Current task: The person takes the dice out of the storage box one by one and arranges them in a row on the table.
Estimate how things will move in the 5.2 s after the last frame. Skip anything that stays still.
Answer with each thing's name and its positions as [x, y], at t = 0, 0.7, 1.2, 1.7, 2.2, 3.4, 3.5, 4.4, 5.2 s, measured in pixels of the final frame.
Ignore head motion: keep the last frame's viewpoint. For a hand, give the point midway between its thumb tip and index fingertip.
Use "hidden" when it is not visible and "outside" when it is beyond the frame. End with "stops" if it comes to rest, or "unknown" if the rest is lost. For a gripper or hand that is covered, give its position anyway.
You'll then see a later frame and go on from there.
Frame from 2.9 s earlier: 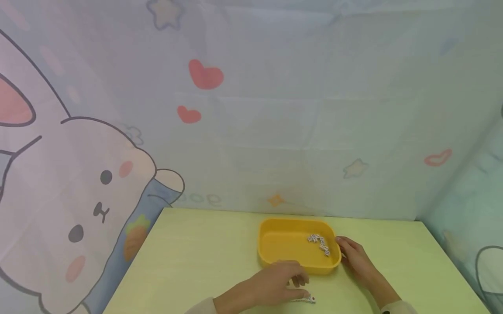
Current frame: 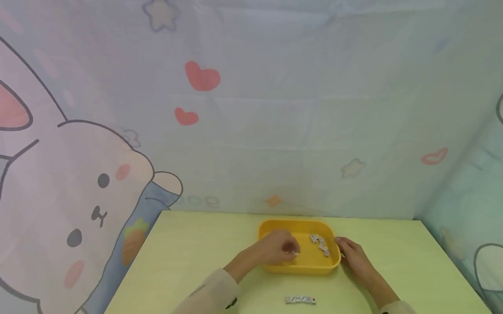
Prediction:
small white die: [296, 254] [281, 287] [282, 296] [283, 299] hidden [282, 301] stops
small white die: hidden hidden hidden hidden hidden hidden hidden [308, 243] [296, 243]
left hand: [293, 249] [279, 281] [279, 289] [280, 292] [286, 284] [306, 228] [306, 230] [304, 239] [294, 240]

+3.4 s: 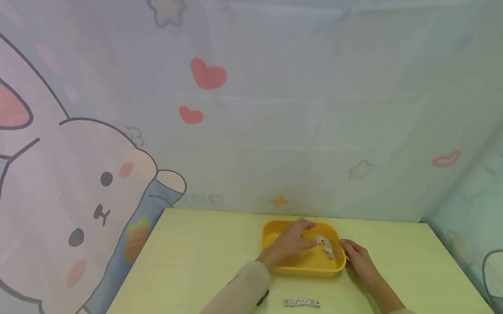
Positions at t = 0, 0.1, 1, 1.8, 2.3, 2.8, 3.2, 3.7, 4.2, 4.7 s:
small white die: hidden hidden [313, 244] [300, 245] [292, 264] [286, 291] [282, 300] [282, 301] [280, 307] hidden
left hand: [310, 229] [310, 232] [309, 240] [299, 242] [289, 257] [284, 284] [280, 293] [283, 295] [282, 301] [292, 294]

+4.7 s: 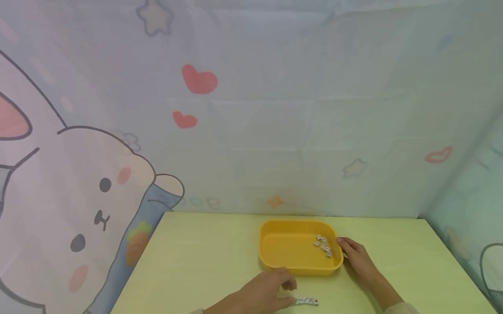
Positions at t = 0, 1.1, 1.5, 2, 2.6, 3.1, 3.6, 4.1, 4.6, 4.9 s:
small white die: [317, 243] [317, 244] [316, 244] [296, 242] [280, 271] [273, 290] [273, 303] stops
left hand: [291, 287] [312, 237] [311, 239] [294, 240] [279, 266] [272, 284] [272, 295] [273, 296] [283, 290] [298, 276]

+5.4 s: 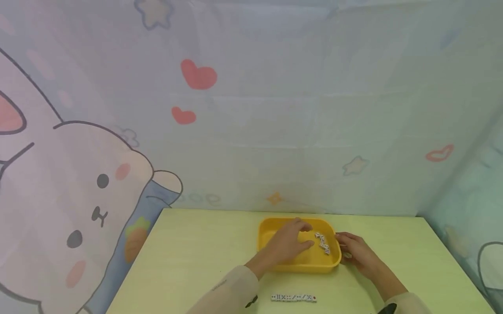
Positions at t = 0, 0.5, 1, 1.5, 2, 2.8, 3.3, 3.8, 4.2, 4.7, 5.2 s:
small white die: [317, 234] [317, 234] [317, 234] [317, 234] [316, 234] [315, 236] [313, 237] [297, 243] [282, 257] [269, 286] [270, 291]
left hand: [307, 231] [312, 226] [313, 231] [311, 230] [311, 230] [309, 231] [308, 232] [294, 238] [280, 252] [268, 278] [269, 284]

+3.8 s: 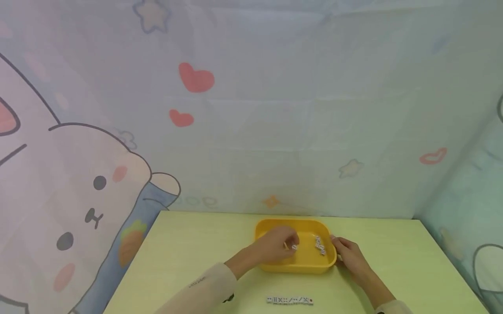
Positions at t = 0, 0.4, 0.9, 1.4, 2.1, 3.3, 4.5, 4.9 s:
small white die: [294, 248] [279, 262] [265, 291] [266, 296] stops
left hand: [291, 242] [277, 256] [264, 282] [265, 289] [264, 291] [296, 257] [313, 239] [312, 237]

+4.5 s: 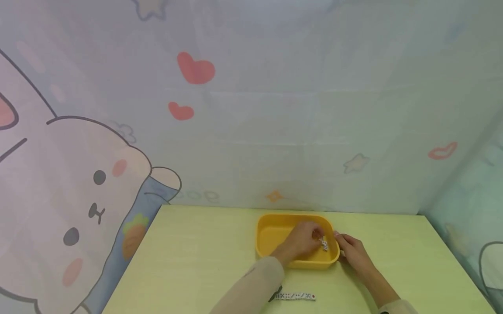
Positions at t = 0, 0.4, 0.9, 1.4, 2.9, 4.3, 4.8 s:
small white die: hidden hidden [321, 239] [318, 239] [275, 263] [264, 290] [264, 290]
left hand: [315, 235] [315, 233] [315, 234] [313, 234] [274, 258] [265, 284] [271, 281]

